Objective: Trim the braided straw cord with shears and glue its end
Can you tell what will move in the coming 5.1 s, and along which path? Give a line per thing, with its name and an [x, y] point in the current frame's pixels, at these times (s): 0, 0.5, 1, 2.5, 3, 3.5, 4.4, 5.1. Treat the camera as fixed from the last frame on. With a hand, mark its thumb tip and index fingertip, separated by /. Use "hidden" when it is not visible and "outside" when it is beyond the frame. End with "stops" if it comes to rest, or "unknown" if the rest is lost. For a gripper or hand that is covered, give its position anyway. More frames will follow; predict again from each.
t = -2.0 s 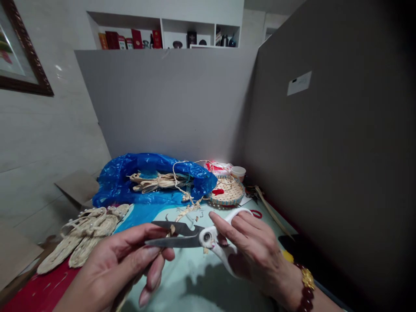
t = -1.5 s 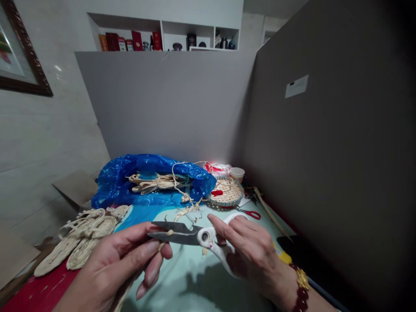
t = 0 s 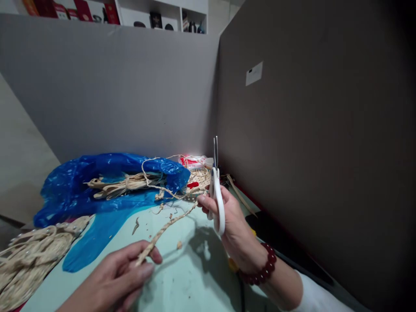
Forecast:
white-handled shears: [216, 180] [210, 184] [192, 206] [199, 196] [201, 193] [201, 192] [206, 189] [200, 196]
braided straw cord: [170, 224] [160, 234] [163, 248] [168, 242] [168, 240] [171, 242] [174, 240] [171, 235]
right hand: [198, 196]/[208, 192] [190, 207]/[201, 192] [173, 228]/[187, 211] [180, 223]/[188, 212] [181, 221]/[189, 210] [183, 218]/[191, 208] [189, 212]/[195, 202] [186, 216]/[193, 206]

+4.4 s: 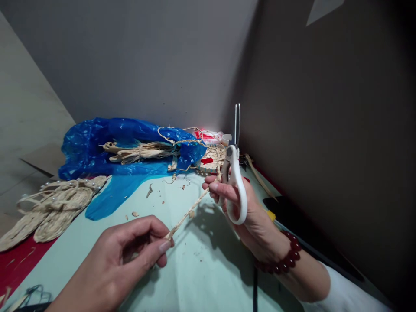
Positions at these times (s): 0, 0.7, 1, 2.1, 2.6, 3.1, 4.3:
white-handled shears: [233, 159] [222, 168] [216, 171] [211, 176] [205, 179] [197, 186] [180, 209]
braided straw cord: [192, 209] [188, 203] [186, 208] [183, 214] [182, 216] [181, 218] [154, 180]
left hand: [173, 233]/[166, 252] [168, 220]/[161, 240] [173, 215]/[171, 224] [174, 224]/[171, 239] [166, 226]/[177, 234] [175, 228]/[174, 247] [136, 199]/[145, 196]
right hand: [211, 183]/[217, 173] [205, 187]/[211, 179] [197, 194]/[205, 181] [189, 209]/[199, 186] [183, 213]/[198, 185] [177, 221]/[195, 191] [205, 224]/[190, 198]

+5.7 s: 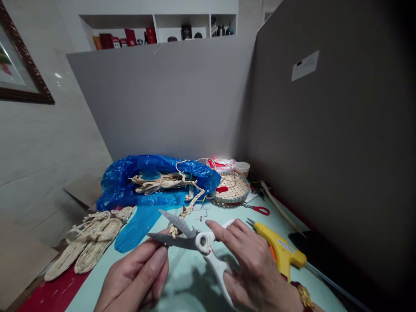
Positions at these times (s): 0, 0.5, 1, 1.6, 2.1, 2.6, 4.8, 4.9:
white-handled shears: [203, 243] [204, 243] [203, 239] [225, 216] [224, 216] [217, 224] [197, 257] [197, 254]
braided straw cord: hidden hidden hidden [203, 253] [208, 258] [203, 261] [175, 240] [175, 235]
right hand: [232, 269]/[207, 224] [234, 263]/[209, 223] [230, 253]/[209, 230] [207, 245]/[216, 226] [209, 245]/[219, 222] [202, 251]/[213, 229] [223, 254]/[202, 240] [224, 259]/[203, 247]

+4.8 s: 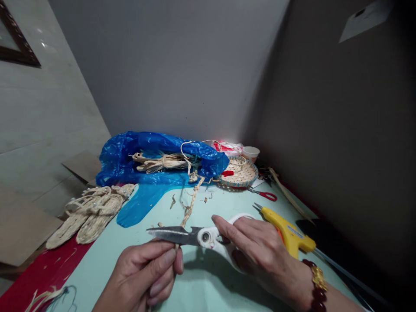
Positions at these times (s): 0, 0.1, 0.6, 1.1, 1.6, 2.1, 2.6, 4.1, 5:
white-handled shears: [207, 237] [206, 235] [233, 198] [233, 197] [227, 198] [240, 192] [245, 192] [204, 238] [205, 232]
braided straw cord: [185, 220] [184, 215] [203, 229] [214, 242] [218, 244] [209, 236] [210, 235] [178, 210] [175, 210]
left hand: [183, 247]/[183, 268] [182, 241]/[181, 258] [194, 257]/[207, 252] [201, 280]/[210, 279] [210, 278]/[212, 285] [195, 247]/[191, 262] [184, 263]/[189, 251] [169, 228]/[167, 234] [165, 234]/[162, 234]
right hand: [234, 237]/[213, 222] [235, 241]/[213, 228] [216, 222]/[221, 214] [218, 216]/[225, 205] [213, 225]/[223, 204] [219, 216]/[232, 195] [223, 213]/[232, 197] [232, 255]/[212, 224] [236, 239]/[214, 218]

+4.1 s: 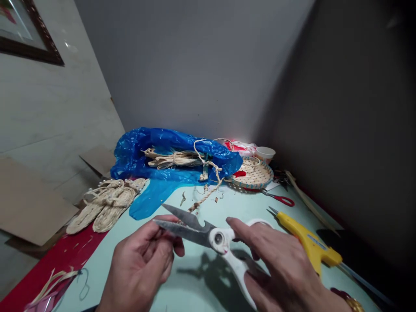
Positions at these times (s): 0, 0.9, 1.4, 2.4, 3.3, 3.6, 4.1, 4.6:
white-handled shears: [219, 239] [220, 233] [230, 222] [224, 230] [244, 200] [249, 200] [248, 202] [260, 193]
braided straw cord: [194, 208] [191, 207] [185, 214] [190, 216] [223, 243] [228, 243] [225, 248] [227, 236]
left hand: [185, 226]/[181, 231] [182, 232]/[177, 231] [172, 225]/[171, 220] [189, 238]/[181, 225] [212, 252]/[217, 247] [224, 247]/[223, 256] [226, 257]/[222, 266] [220, 255]/[215, 256]
right hand: [249, 259]/[230, 225] [253, 243]/[231, 219] [247, 247]/[231, 216] [253, 241]/[233, 211] [229, 233]/[237, 211] [233, 240]/[240, 210] [232, 244]/[242, 213] [240, 224]/[251, 203]

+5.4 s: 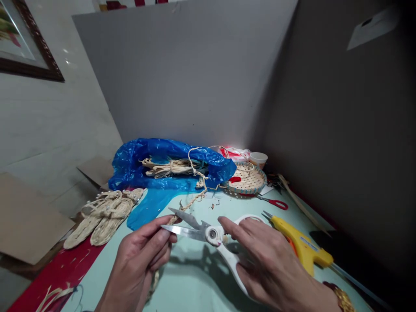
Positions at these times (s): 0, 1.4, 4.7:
white-handled shears: [214, 235] [248, 204] [260, 165]
braided straw cord: [174, 218] [217, 239] [223, 247]
left hand: [177, 226]/[174, 217] [206, 248]/[205, 256] unknown
right hand: [244, 259]/[219, 227] [228, 231]/[234, 213] [240, 197]/[258, 187]

